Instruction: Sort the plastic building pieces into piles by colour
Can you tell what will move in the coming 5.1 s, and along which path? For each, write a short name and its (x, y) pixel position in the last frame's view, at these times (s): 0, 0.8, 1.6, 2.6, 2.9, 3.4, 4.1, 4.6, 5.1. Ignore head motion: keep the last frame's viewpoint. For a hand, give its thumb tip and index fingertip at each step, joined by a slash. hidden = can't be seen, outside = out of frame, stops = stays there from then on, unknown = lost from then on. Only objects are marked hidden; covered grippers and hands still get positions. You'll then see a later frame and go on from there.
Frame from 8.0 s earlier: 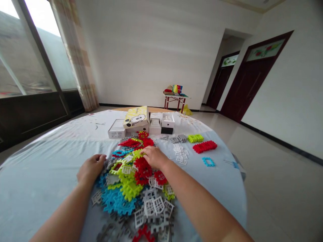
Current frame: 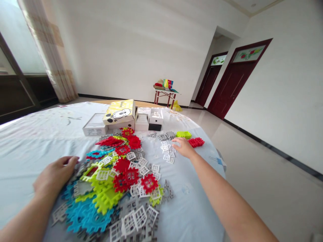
blue square frame piece: hidden hidden hidden (145, 159) (145, 158) (150, 159) (185, 149) (195, 154) (192, 157)
right hand: (173, 145)/(172, 142) (142, 158)/(141, 152) (147, 159)/(144, 154) (155, 153)/(149, 150) (151, 158)/(146, 153) (149, 164)/(150, 154) (181, 151)/(184, 144) (195, 157)/(195, 150) (188, 159)/(192, 155)

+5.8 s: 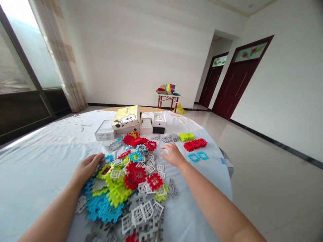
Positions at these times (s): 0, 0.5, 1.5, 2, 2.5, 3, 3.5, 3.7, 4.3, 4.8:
blue toothed piece: hidden hidden (132, 157) (171, 145) (202, 151) (202, 152) (202, 153) stops
blue toothed frame piece: (135, 157) (135, 157) (135, 157) (135, 157) (135, 157) (135, 157) (135, 157) (135, 157) (135, 157) (126, 165)
right hand: (162, 153)/(161, 149) (146, 155)/(139, 147) (131, 164)/(128, 154) (168, 150)/(170, 139) (199, 153)/(204, 148) (201, 154)/(204, 148) (189, 157)/(189, 154) (192, 155)/(190, 151) (162, 157)/(159, 154) (132, 164)/(129, 163)

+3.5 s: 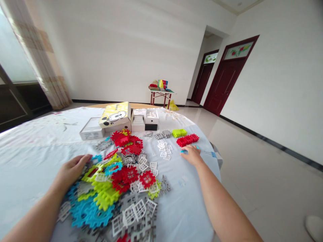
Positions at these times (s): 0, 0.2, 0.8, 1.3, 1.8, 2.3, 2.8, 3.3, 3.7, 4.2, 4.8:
blue toothed frame piece: (113, 168) (113, 168) (113, 168) (116, 166) (132, 159) (162, 145) (186, 149) stops
grey toothed piece: (165, 185) (165, 185) (165, 185) (165, 185) (165, 185) (165, 185) (165, 185) (165, 185) (165, 185) (157, 163) (149, 136)
right hand: (181, 154)/(181, 150) (184, 151)/(183, 148) (154, 156)/(152, 153) (122, 164)/(118, 163) (131, 164)/(131, 154) (161, 148)/(163, 142) (184, 150)/(187, 145) (176, 152)/(175, 148) (163, 183)/(161, 175) (163, 160)/(165, 158) (153, 136)/(152, 136)

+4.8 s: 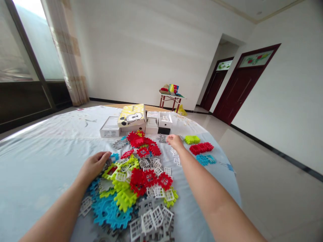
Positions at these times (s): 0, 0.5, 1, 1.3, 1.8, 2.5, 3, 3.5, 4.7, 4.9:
grey toothed piece: (164, 139) (170, 140) hidden hidden hidden hidden hidden hidden hidden hidden
red toothed piece: (155, 150) (155, 149) (185, 143) (201, 142) (203, 144) (208, 146) stops
white window grid piece: hidden hidden (156, 162) (156, 162) (156, 162) (157, 162) (156, 161) (177, 148) (176, 149) hidden
left hand: (111, 154)/(111, 156) (112, 154)/(111, 156) (112, 153)/(111, 156) (112, 154)/(110, 155) (111, 154)/(110, 155) (112, 153)/(111, 156) (112, 153)/(111, 156) (112, 154)/(111, 156) (103, 149)/(108, 154) (101, 148)/(107, 153)
right hand: (167, 139)/(166, 139) (153, 155)/(156, 149) (182, 147)/(185, 139) (199, 145)/(202, 139) (201, 142)/(202, 138) (159, 164)/(158, 161) (160, 161)/(158, 160) (182, 148)/(181, 144) (181, 148)/(177, 143) (168, 155)/(164, 152)

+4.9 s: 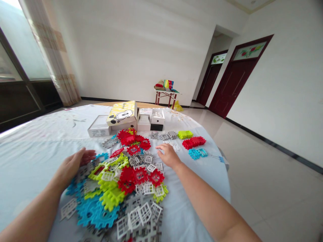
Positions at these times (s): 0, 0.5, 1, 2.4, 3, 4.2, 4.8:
white window grid piece: (148, 159) (147, 159) (159, 146) hidden hidden hidden hidden
white window grid piece: (159, 167) (159, 167) (159, 167) (159, 167) (161, 166) (162, 151) (168, 148)
right hand: (159, 151)/(155, 149) (146, 161)/(148, 158) (160, 148)/(161, 146) (164, 140)/(163, 136) (162, 169)/(161, 164) (164, 150)/(162, 151) (158, 174)/(155, 167)

